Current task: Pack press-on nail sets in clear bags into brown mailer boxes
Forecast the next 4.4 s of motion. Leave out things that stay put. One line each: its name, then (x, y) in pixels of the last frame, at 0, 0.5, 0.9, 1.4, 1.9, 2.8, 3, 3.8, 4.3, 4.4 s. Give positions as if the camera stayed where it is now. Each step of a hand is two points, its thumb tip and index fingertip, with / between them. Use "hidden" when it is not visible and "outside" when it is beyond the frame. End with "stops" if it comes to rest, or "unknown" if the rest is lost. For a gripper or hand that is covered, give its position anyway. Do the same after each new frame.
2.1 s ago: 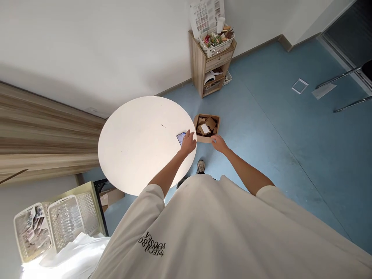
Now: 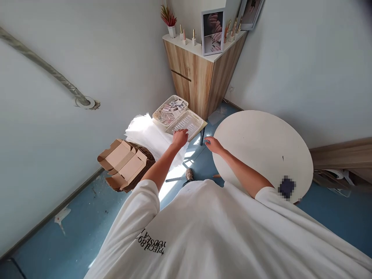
clear hinged plastic case: hidden hidden (185, 138) (197, 129) (230, 144) (251, 168) (250, 168) (245, 162) stops
left hand: (187, 134)/(189, 131) (182, 137)/(181, 135) (183, 137)/(182, 135) (196, 126)/(197, 125) (223, 145)/(225, 141) (244, 168)/(246, 164) (247, 169)/(249, 164) (239, 163)/(243, 158) (244, 163)/(247, 158) (246, 162)/(247, 159)
right hand: (206, 142)/(203, 140) (188, 139)/(189, 137) (185, 139)/(187, 138) (198, 128)/(198, 132) (235, 148)/(234, 151) (255, 175)/(253, 173) (255, 174)/(254, 171) (248, 169)/(246, 166) (250, 168)/(249, 165) (251, 167)/(249, 164)

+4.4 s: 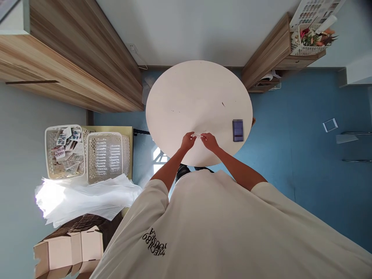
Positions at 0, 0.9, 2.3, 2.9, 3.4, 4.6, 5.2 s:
left hand: (195, 137)/(195, 132) (197, 135)/(194, 131) (180, 139)/(181, 133) (132, 151)/(132, 144) (83, 161)/(82, 153) (64, 158)/(65, 154) (114, 142)/(116, 140)
right hand: (202, 138)/(200, 136) (204, 133)/(201, 137) (197, 130)/(193, 130) (148, 142)/(145, 143) (113, 153)/(110, 153) (104, 155)/(102, 156) (125, 135)/(127, 136)

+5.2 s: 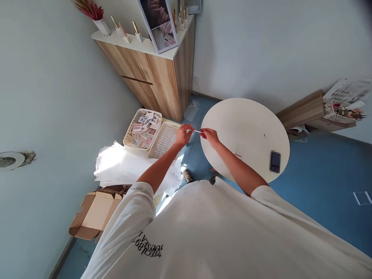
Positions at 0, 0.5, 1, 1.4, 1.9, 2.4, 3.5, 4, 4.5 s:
pink press-on nail set: (195, 131) (237, 146) (242, 156) (239, 157) (240, 156) (238, 157) (241, 152) stops
left hand: (191, 131)/(193, 131) (228, 144)/(235, 143) (233, 157)/(235, 153) (234, 159)/(234, 154) (236, 155)/(235, 149) (235, 155)/(234, 149) (236, 154)/(237, 149) (232, 160)/(237, 156) (230, 162)/(237, 158)
right hand: (200, 129)/(200, 131) (241, 148)/(242, 144) (247, 158)/(247, 155) (245, 159)/(244, 156) (246, 157)/(246, 154) (241, 158)/(243, 154) (244, 157)/(245, 150) (244, 165)/(239, 158) (242, 166)/(238, 160)

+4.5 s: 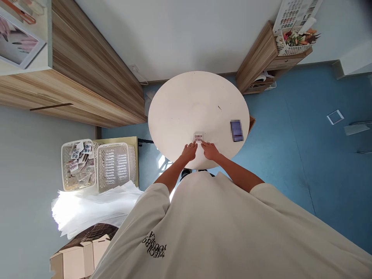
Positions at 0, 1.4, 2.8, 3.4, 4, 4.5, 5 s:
white foam wrapping sheet: hidden hidden (99, 213) (98, 214) (111, 182) (153, 155) (183, 137)
left hand: (192, 153)/(198, 144) (134, 187)/(134, 175) (110, 226)/(116, 215) (108, 217)/(101, 206) (118, 202)/(110, 190) (148, 171)/(145, 160) (181, 148)/(179, 139)
right hand: (205, 151)/(200, 146) (157, 174)/(151, 171) (128, 208)/(124, 207) (114, 195)/(115, 194) (132, 168)/(135, 168) (176, 147)/(176, 148) (203, 127)/(202, 128)

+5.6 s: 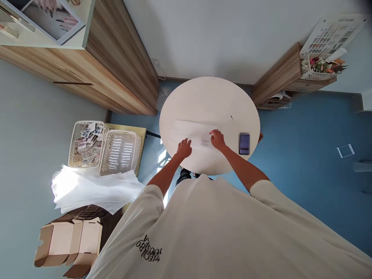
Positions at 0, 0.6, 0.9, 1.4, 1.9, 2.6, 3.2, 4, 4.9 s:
white foam wrapping sheet: (195, 134) (198, 130) (213, 119) (221, 126) (208, 130) (206, 130) (206, 130) stops
left hand: (191, 148)/(191, 141) (190, 148)/(192, 141) (195, 148)/(197, 141) (201, 148)/(204, 139) (200, 144)/(201, 134) (201, 147)/(205, 138) (205, 151)/(203, 143) (197, 148)/(199, 147) (203, 150)/(207, 142)
right hand: (213, 137)/(209, 135) (211, 142)/(210, 135) (216, 142)/(219, 136) (222, 148)/(221, 141) (210, 155)/(208, 147) (212, 155)/(210, 154) (212, 146)/(209, 145) (211, 148)/(208, 149) (212, 141)/(212, 142)

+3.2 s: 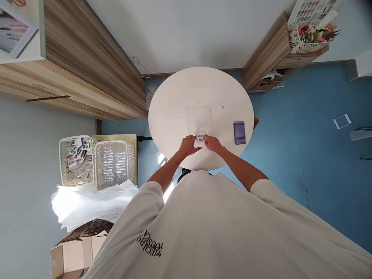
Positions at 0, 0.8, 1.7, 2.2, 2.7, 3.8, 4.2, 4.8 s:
left hand: (200, 147)/(197, 139) (192, 145)/(194, 144) (199, 147)/(202, 137) (197, 143)/(200, 136) (195, 142)/(197, 140) (195, 150)/(200, 141) (201, 149)/(205, 140) (203, 145)/(205, 135)
right hand: (207, 141)/(204, 140) (206, 144)/(204, 145) (206, 136)/(206, 137) (207, 142)/(202, 139) (204, 142)/(201, 139) (204, 139)/(202, 135) (211, 141)/(214, 138) (211, 142)/(211, 142)

